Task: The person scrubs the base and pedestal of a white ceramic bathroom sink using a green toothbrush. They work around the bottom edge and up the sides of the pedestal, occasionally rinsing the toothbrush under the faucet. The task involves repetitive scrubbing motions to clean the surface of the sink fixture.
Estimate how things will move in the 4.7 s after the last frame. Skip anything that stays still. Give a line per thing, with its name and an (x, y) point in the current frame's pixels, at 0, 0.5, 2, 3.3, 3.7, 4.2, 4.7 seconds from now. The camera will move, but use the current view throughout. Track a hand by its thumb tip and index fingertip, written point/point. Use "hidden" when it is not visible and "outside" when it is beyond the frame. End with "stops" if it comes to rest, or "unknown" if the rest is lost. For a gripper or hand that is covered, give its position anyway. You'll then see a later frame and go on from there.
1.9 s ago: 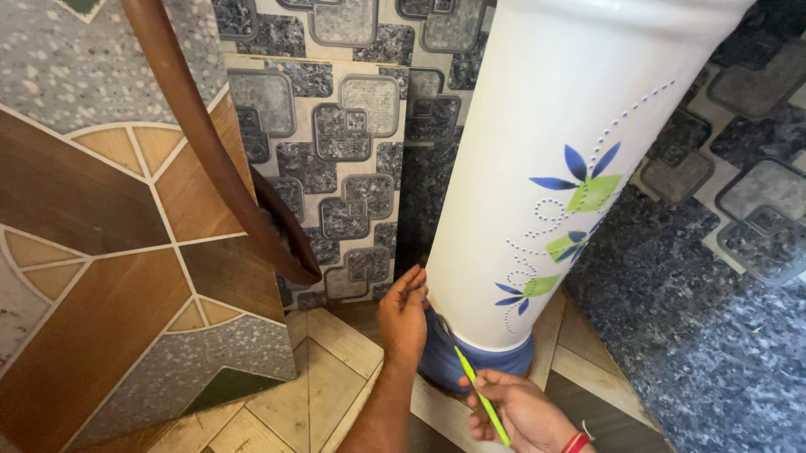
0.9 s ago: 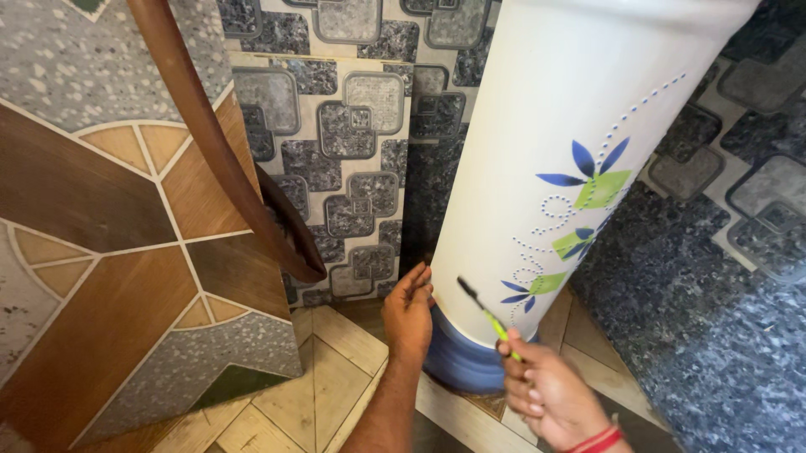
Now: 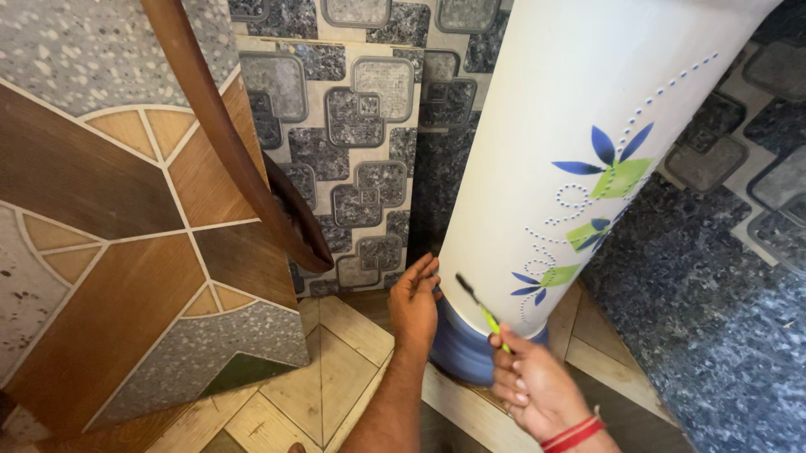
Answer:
green toothbrush with black bristles: (490, 320) (490, 294) (468, 304) (453, 317) (464, 299) (452, 316) (466, 286)
left hand: (430, 277)/(430, 252) (428, 277)/(428, 253) (407, 263)/(428, 255) (404, 260)/(428, 254) stops
right hand: (505, 329)/(496, 347) (505, 303)/(496, 319) (480, 310)/(473, 326) (464, 321)/(457, 339) (477, 307)/(466, 324) (465, 323)/(454, 338) (481, 297)/(467, 313)

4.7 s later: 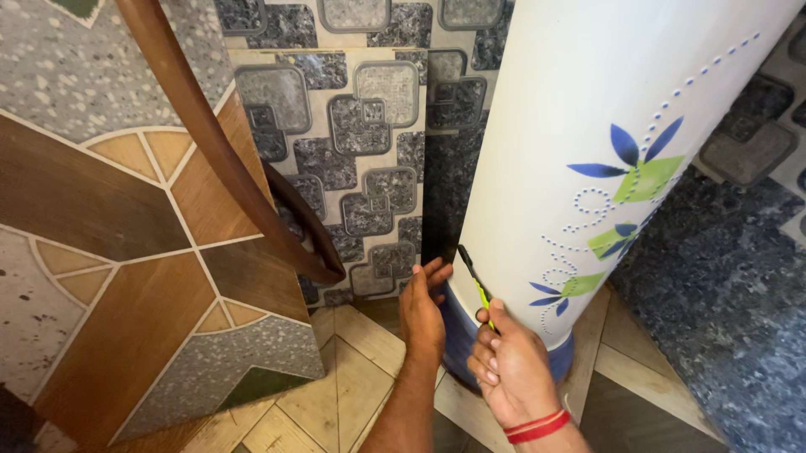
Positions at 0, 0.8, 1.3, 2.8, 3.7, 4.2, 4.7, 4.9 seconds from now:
green toothbrush with black bristles: (482, 293) (505, 309) (509, 365) (582, 309) (578, 311) (567, 336) (566, 353) (570, 349)
left hand: (413, 267)/(440, 259) (430, 266)/(443, 258) (433, 271)/(439, 261) (454, 274)/(444, 262) (483, 285)/(442, 262) (519, 308)/(446, 261) stops
right hand: (498, 305)/(484, 322) (522, 312)/(508, 341) (520, 376)/(530, 388) (598, 318)/(607, 317) (595, 321)/(599, 319) (582, 342)/(590, 337) (581, 351)/(587, 347) (585, 351)/(591, 347)

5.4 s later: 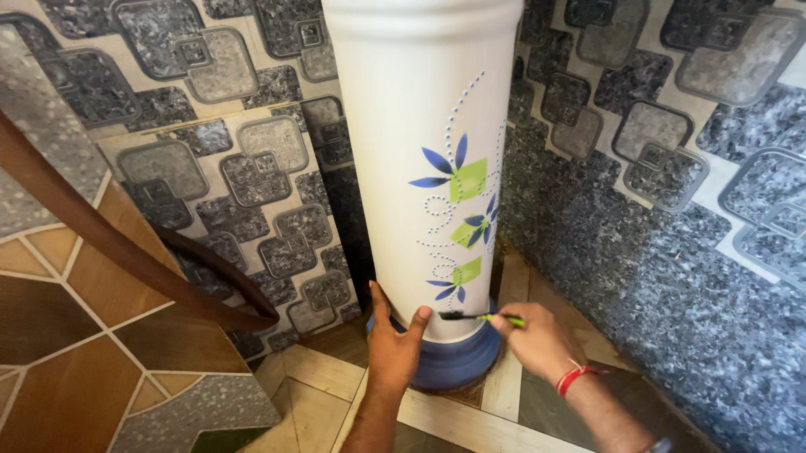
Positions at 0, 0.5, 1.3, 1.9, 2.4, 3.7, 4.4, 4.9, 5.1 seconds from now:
green toothbrush with black bristles: (487, 317) (498, 301) (494, 300) (490, 331) (492, 341) (455, 348) (465, 323) (470, 340) (479, 311)
left hand: (432, 307)/(370, 282) (430, 306)/(370, 282) (428, 308)/(374, 285) (430, 309)/(375, 286) (428, 308)/(374, 285) (429, 311)/(397, 305) (421, 308)/(408, 312) (438, 315)/(423, 338) (463, 307)/(437, 339)
right hand: (494, 320)/(500, 316) (508, 304)/(514, 300) (503, 304)/(509, 296) (500, 332)/(507, 326) (501, 341)/(507, 334) (451, 351)/(435, 377) (465, 330)/(452, 358) (464, 346)/(458, 371) (479, 321)/(472, 353)

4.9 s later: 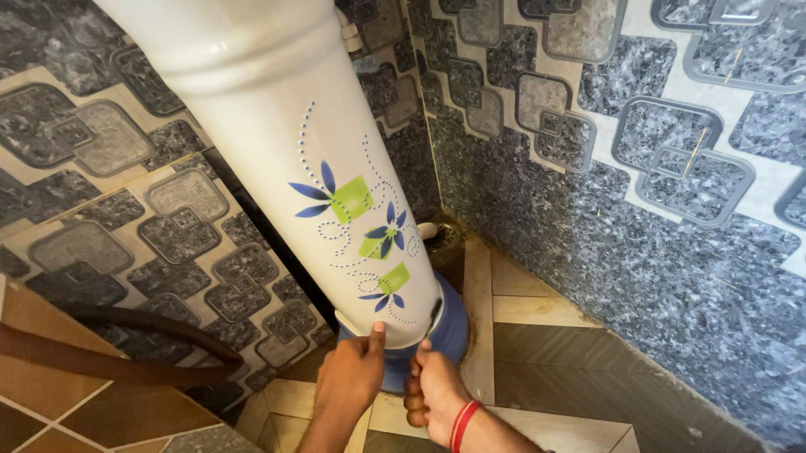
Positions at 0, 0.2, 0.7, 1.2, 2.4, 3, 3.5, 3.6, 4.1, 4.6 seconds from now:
green toothbrush with black bristles: (426, 337) (423, 309) (431, 307) (438, 320) (442, 319) (444, 315) (439, 295) (444, 301) (444, 297) (443, 290)
left hand: (380, 324)/(377, 347) (394, 313)/(381, 348) (398, 305)/(391, 323) (395, 307)/(403, 272) (405, 329)/(413, 280) (404, 331)/(415, 282) (411, 331)/(408, 282) (411, 333)/(408, 282) (420, 339)/(413, 288) (426, 342)/(414, 292)
right hand: (421, 344)/(417, 371) (426, 318)/(422, 351) (442, 311)/(435, 357) (445, 318)/(438, 357) (447, 325)/(439, 364) (449, 321)/(450, 359) (444, 296)/(453, 338) (449, 307)/(460, 345) (445, 278)/(460, 322) (446, 292)/(459, 326)

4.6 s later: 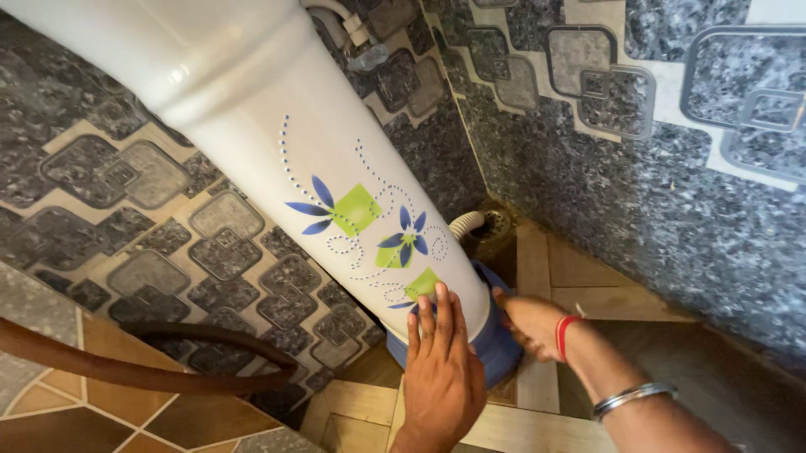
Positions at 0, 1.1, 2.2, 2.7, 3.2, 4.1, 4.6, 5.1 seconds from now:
green toothbrush with black bristles: (490, 287) (471, 248) (477, 269) (473, 261) (471, 262) (465, 263) (436, 269) (461, 322)
left hand: (468, 351)/(449, 297) (474, 352)/(453, 296) (474, 354)/(455, 300) (468, 351)/(454, 301) (470, 349)/(456, 298) (421, 360)/(414, 325) (371, 331)/(336, 297) (364, 345)/(338, 298)
right hand: (494, 289)/(511, 326) (474, 242)/(506, 278) (477, 258)/(481, 275) (480, 260)/(487, 287) (479, 263)/(491, 299) (478, 270)/(475, 292) (444, 279)/(455, 259) (464, 321)/(480, 309)

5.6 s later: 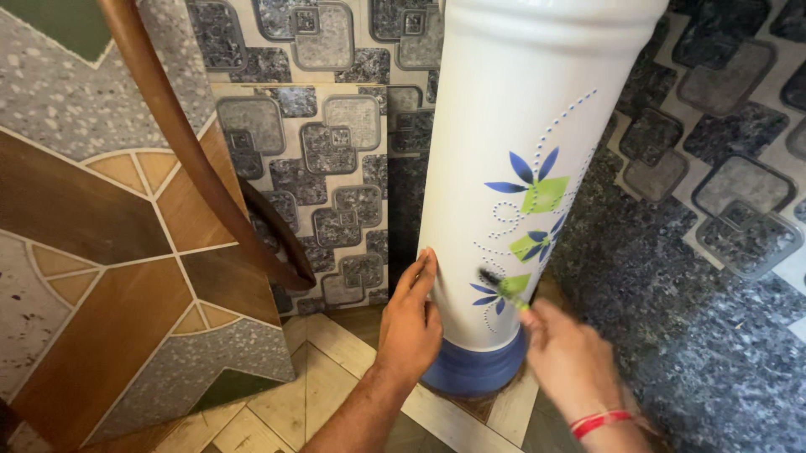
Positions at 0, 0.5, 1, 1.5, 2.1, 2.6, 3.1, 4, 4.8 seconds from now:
green toothbrush with black bristles: (513, 297) (519, 277) (491, 322) (503, 316) (523, 303) (532, 303) (501, 341) (479, 346) (513, 330)
left hand: (425, 305)/(432, 250) (422, 303)/(430, 251) (425, 304)/(432, 247) (423, 306)/(430, 249) (423, 313)/(430, 252) (429, 313)/(430, 254) (428, 311)/(428, 255) (421, 309)/(428, 251) (419, 303)/(411, 253)
right hand: (531, 317)/(534, 309) (538, 293)/(546, 301) (507, 328)/(513, 338) (517, 323)/(525, 322) (532, 310)/(541, 312) (549, 312)/(552, 313) (511, 342)/(517, 340) (489, 353)/(499, 362) (530, 332)/(536, 327)

